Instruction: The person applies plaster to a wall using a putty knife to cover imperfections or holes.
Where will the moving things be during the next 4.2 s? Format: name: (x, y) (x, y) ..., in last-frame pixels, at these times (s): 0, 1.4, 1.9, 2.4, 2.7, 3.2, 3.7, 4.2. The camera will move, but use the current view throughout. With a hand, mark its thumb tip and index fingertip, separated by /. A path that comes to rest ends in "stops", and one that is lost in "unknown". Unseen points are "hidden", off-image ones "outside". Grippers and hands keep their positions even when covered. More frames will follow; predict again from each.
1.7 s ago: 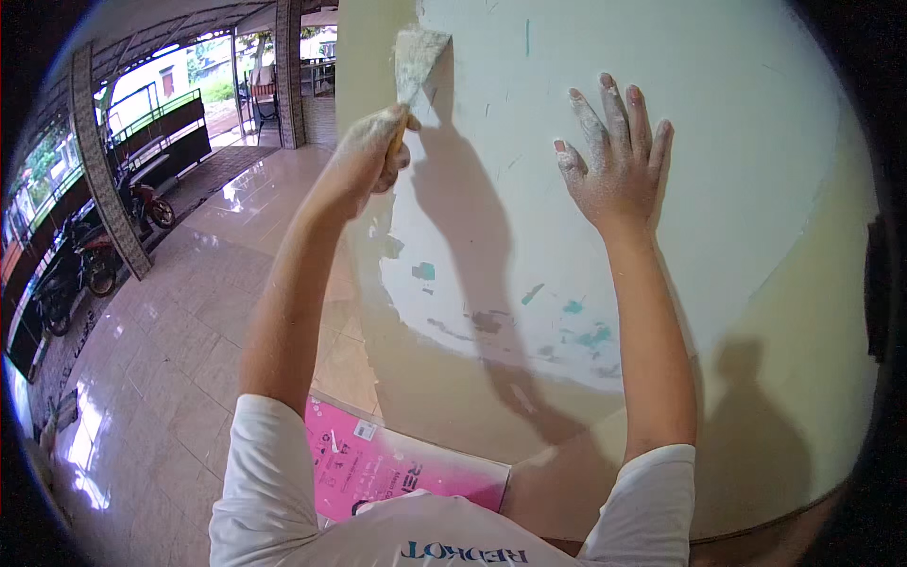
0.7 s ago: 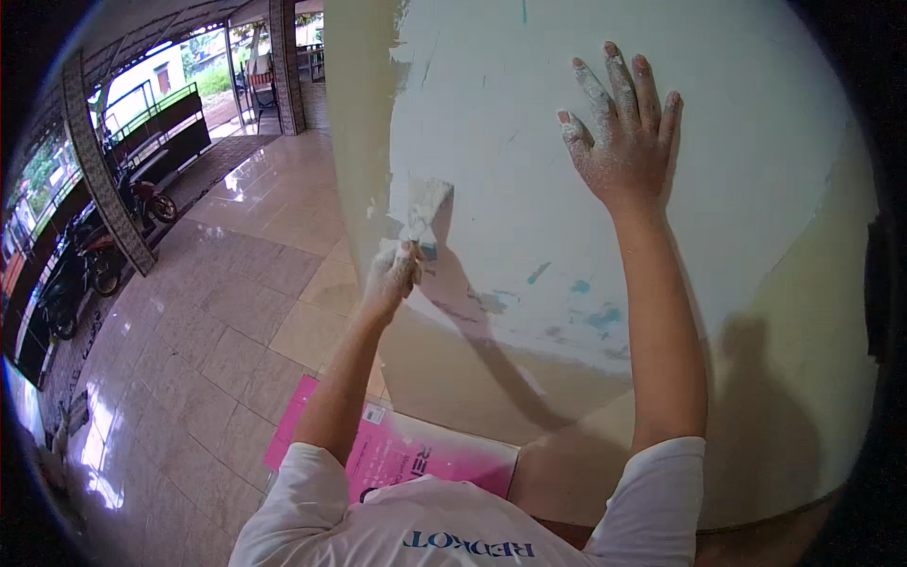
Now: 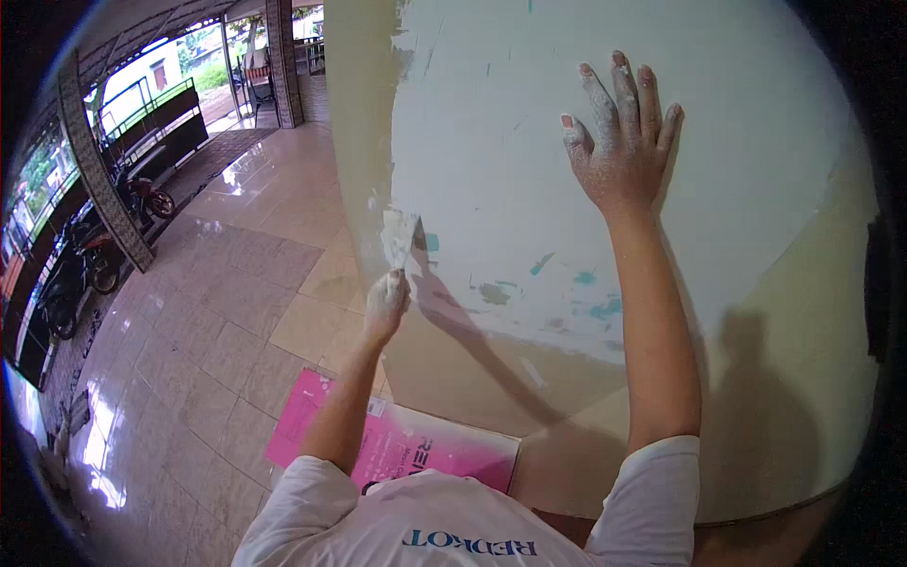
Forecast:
putty knife with yellow handle: (398, 252) (415, 313) (424, 342) (441, 275) (441, 314) (410, 314) (393, 289) (407, 278)
left hand: (395, 270)/(402, 294) (411, 322)/(418, 341) (421, 352)/(427, 367) (437, 290)/(438, 308) (438, 322)/(441, 337) (410, 317)/(414, 340) (393, 299)/(400, 325) (410, 291)/(411, 319)
right hand: (571, 120)/(585, 70) (528, 225)/(533, 187) (527, 223)/(532, 186) (531, 225)/(536, 188) (527, 227)/(531, 189) (524, 228)/(527, 191) (522, 228)/(527, 191) (529, 265)/(527, 230)

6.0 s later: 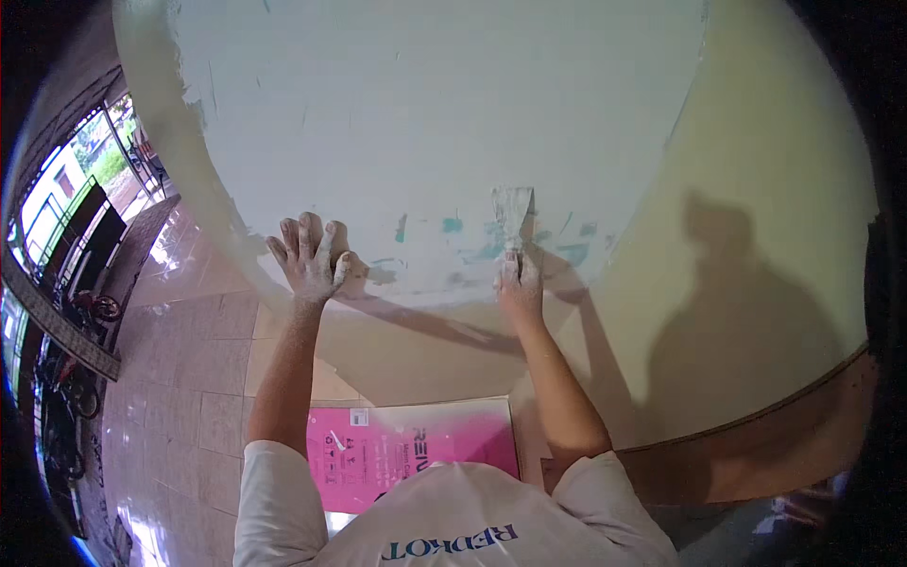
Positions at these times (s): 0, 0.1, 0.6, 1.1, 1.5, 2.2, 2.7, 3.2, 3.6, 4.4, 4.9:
putty knife with yellow handle: (512, 235) (520, 283) (548, 269) (586, 258) (620, 216) (566, 321) (563, 323) (545, 313) (569, 292) (538, 289) (522, 318)
left hand: (345, 252)/(328, 220) (351, 249)/(335, 216) (432, 247)/(438, 212) (437, 248)/(436, 216) (437, 252)/(433, 218) (432, 251)/(433, 217) (436, 251)/(431, 216) (457, 247)/(450, 211) (425, 262)/(420, 226) (433, 264)/(425, 228) (413, 290)/(407, 260)
right hand: (507, 257)/(498, 267) (515, 291)/(506, 298) (545, 285)/(536, 291) (587, 268)/(572, 279) (619, 233)/(601, 248) (563, 333)/(556, 336) (553, 332)/(558, 324) (576, 318)/(576, 311) (565, 302)/(567, 296) (533, 311)/(532, 309) (520, 324)/(520, 322)

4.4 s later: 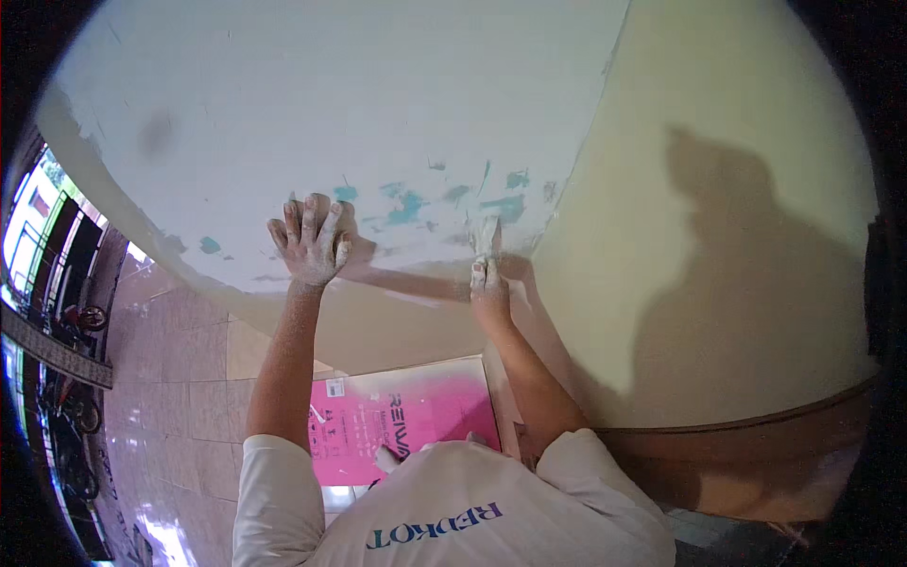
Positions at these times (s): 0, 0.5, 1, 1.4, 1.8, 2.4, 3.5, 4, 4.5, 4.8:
putty knife with yellow handle: (483, 249) (469, 281) (436, 283) (436, 283) (419, 273) (399, 240) (427, 208) (363, 186) (303, 144) (337, 45)
left hand: (348, 238)/(335, 201) (344, 264)/(331, 234) (333, 274)/(318, 241) (318, 255)/(289, 223) (316, 257)/(289, 226) (315, 258)/(288, 230) (309, 256)/(288, 219) (224, 106)/(194, 62) (206, 113)/(184, 69) (204, 111)/(182, 68)
right hand: (478, 274)/(479, 271) (465, 288)/(469, 286) (451, 287)/(449, 295) (435, 290)/(434, 299) (416, 291)/(417, 298) (405, 269)/(404, 268) (426, 238)/(426, 232) (375, 221)/(375, 210) (303, 170)/(307, 168) (342, 97)/(340, 89)

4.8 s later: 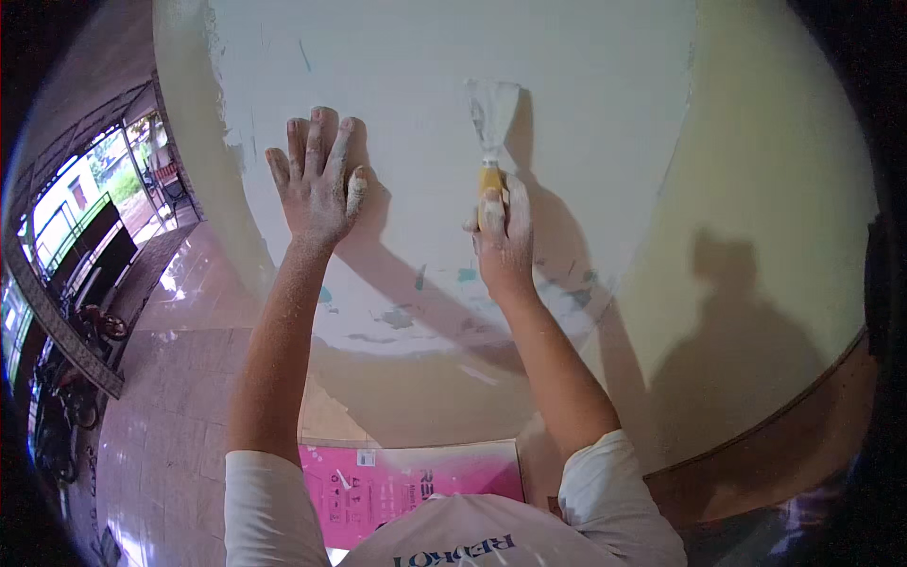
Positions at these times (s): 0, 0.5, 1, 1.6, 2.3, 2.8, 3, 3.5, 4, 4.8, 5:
putty knife with yellow handle: (490, 150) (566, 217) (572, 148) (557, 101) (580, 54) (667, 56) (635, 154) (634, 34) (655, 11) (647, 20) (598, 141)
left hand: (355, 167)/(345, 119) (365, 163)/(357, 112) (399, 126)/(391, 75) (407, 126)/(397, 74) (400, 129)/(392, 78) (397, 143)/(391, 91) (398, 142)/(388, 91) (400, 145)/(392, 97) (401, 155)/(386, 107) (385, 166)/(365, 122) (375, 203)/(352, 164)
right hand: (494, 193)/(484, 185) (548, 251)/(563, 229) (562, 182)/(576, 155) (556, 136)/(568, 113) (578, 86)/(590, 67) (658, 83)/(668, 79) (624, 184)/(635, 170) (629, 63)/(642, 55) (650, 28)/(663, 23) (636, 37)/(647, 34) (588, 173)/(599, 160)

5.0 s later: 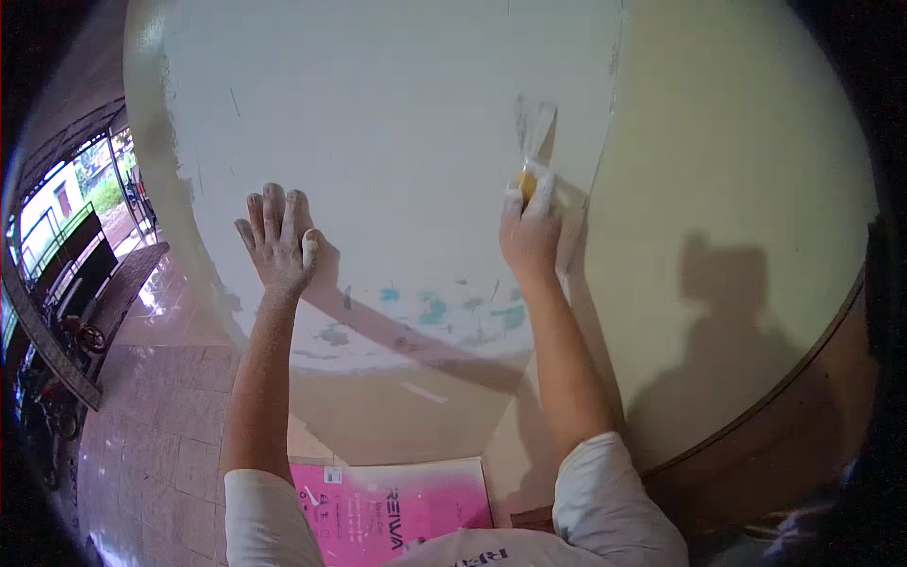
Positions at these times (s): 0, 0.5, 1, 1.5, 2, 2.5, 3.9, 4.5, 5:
putty knife with yellow handle: (530, 156) (507, 262) (479, 285) (502, 324) (519, 320) (529, 325) (526, 332) (537, 335) (443, 413)
left hand: (315, 227)/(294, 190) (331, 317)/(309, 285) (336, 318)/(310, 284) (389, 313)/(378, 281) (389, 313)/(380, 282) (389, 313)/(378, 281) (388, 314)/(378, 282) (391, 326)/(383, 296) (427, 426)/(425, 408)
right hand: (519, 189)/(533, 176) (498, 299)/(511, 272) (481, 323)/(489, 296) (500, 351)/(499, 355) (514, 341)/(509, 347) (532, 344)/(533, 336) (522, 352)/(516, 354) (536, 352)/(525, 360) (434, 437)/(437, 439)

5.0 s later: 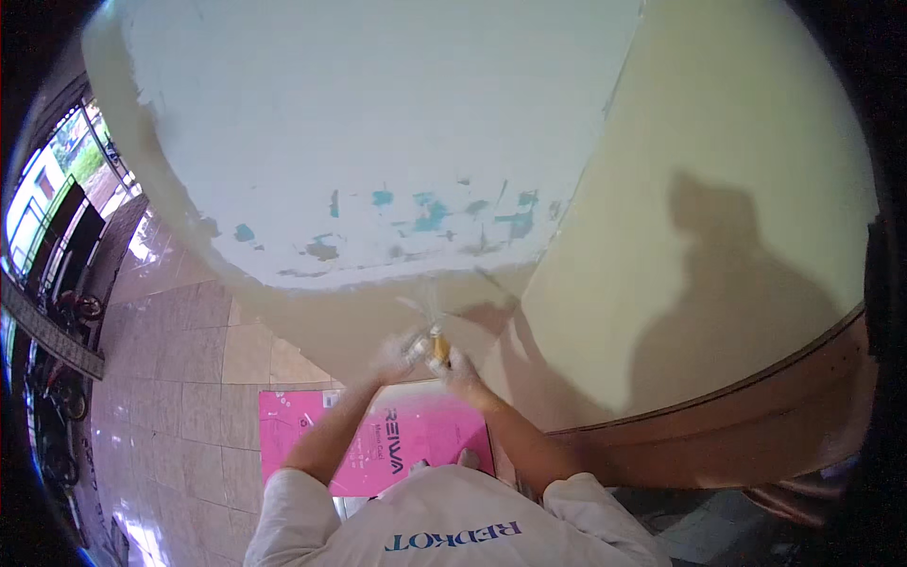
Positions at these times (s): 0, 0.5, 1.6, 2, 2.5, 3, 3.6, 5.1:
putty knife with yellow handle: (435, 329) (338, 343) (314, 275) (326, 287) (339, 266) (307, 265) (259, 217) (309, 291)
left hand: (418, 345)/(416, 324) (347, 356)/(348, 360) (317, 286)/(329, 295) (324, 293)/(332, 299) (343, 279)/(353, 286) (305, 276)/(321, 285) (263, 237)/(283, 251) (310, 299)/(322, 304)
right hand: (426, 356)/(429, 358) (438, 245)/(433, 216) (397, 155)/(371, 126) (394, 155)/(371, 126) (392, 157)/(366, 125) (398, 157)/(373, 127) stops

